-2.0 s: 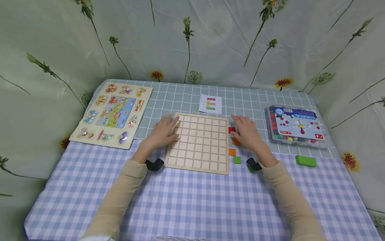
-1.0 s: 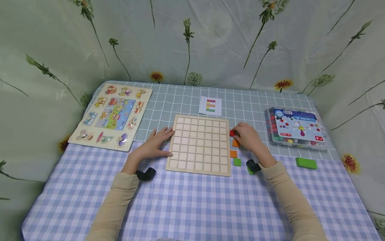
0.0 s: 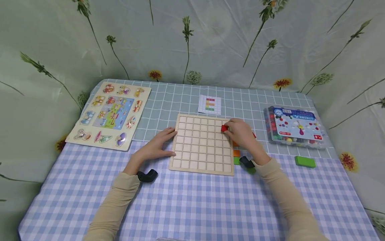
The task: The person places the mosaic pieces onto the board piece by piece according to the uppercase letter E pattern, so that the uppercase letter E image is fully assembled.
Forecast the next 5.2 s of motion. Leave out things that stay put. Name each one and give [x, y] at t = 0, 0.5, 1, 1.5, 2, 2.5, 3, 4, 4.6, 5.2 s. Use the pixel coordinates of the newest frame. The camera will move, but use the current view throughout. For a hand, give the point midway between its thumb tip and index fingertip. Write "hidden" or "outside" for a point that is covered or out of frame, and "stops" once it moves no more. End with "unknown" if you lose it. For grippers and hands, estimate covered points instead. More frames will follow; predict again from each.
red square tile: [224, 128] [208, 127] [199, 127] [196, 127] stops
red square tile: hidden [242, 134] [242, 134] [242, 134] [242, 134] hidden hidden [241, 133] [229, 129] [213, 128]
right hand: [223, 130] [207, 128] [198, 128] [194, 128] [207, 125] [226, 127] [237, 130] [241, 133] [228, 130] [212, 129]

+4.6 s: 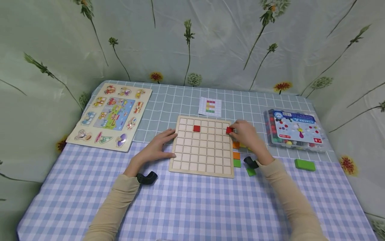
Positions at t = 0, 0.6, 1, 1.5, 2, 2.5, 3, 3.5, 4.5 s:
red square tile: [229, 131] [213, 130] [208, 129] [205, 129] stops
red square tile: [252, 138] [252, 138] [252, 138] [252, 138] [252, 138] [252, 137] [252, 137] [252, 136] [243, 132]
right hand: [228, 132] [212, 131] [207, 130] [203, 130] [206, 130] [227, 131] [246, 134] [249, 137] [243, 133]

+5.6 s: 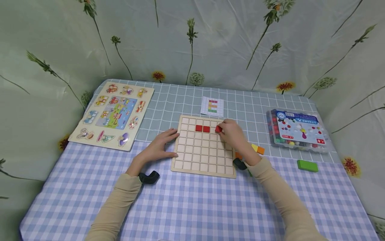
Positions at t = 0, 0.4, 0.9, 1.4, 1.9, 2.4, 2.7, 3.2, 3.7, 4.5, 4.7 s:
yellow square tile: [246, 144] [246, 144] [246, 144] [246, 144] [246, 144] [244, 144] [244, 145] [243, 143] [224, 137] [203, 135] [202, 135]
right hand: [218, 130] [214, 130] [213, 130] [228, 134] [243, 141] [244, 143] [243, 145] [242, 144] [223, 138] [202, 135] [201, 136]

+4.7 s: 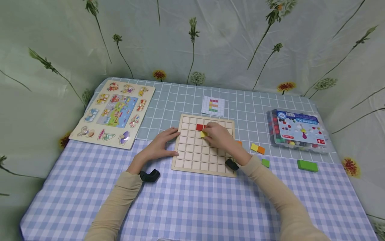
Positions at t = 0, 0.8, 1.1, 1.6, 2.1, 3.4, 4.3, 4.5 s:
orange square tile: [239, 143] [239, 143] [239, 143] [239, 143] [239, 145] [232, 139] [205, 140] [203, 140]
right hand: [202, 135] [198, 135] [209, 134] [230, 136] [236, 140] [229, 141] [202, 140] [201, 141]

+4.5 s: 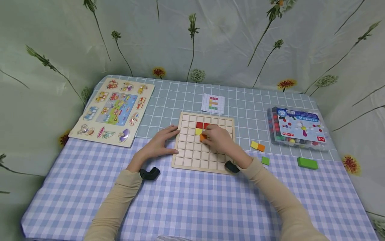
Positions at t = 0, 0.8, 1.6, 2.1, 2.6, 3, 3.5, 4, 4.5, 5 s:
orange square tile: [239, 152] [239, 152] [239, 152] [239, 152] [239, 152] [239, 152] [239, 152] [240, 153] [242, 148] [225, 142]
right hand: [200, 139] [195, 140] [213, 142] [234, 144] [247, 144] [248, 147] [243, 153] [239, 153] [242, 149] [225, 143]

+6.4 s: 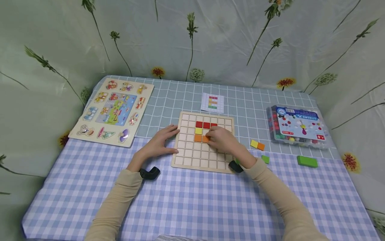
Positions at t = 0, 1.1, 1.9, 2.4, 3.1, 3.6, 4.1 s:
orange square tile: [260, 146] hidden [261, 145] [261, 145] [244, 142] [225, 140] [217, 139]
right hand: [205, 140] [243, 139] [260, 145] [260, 146] [242, 143] [223, 141] [214, 140]

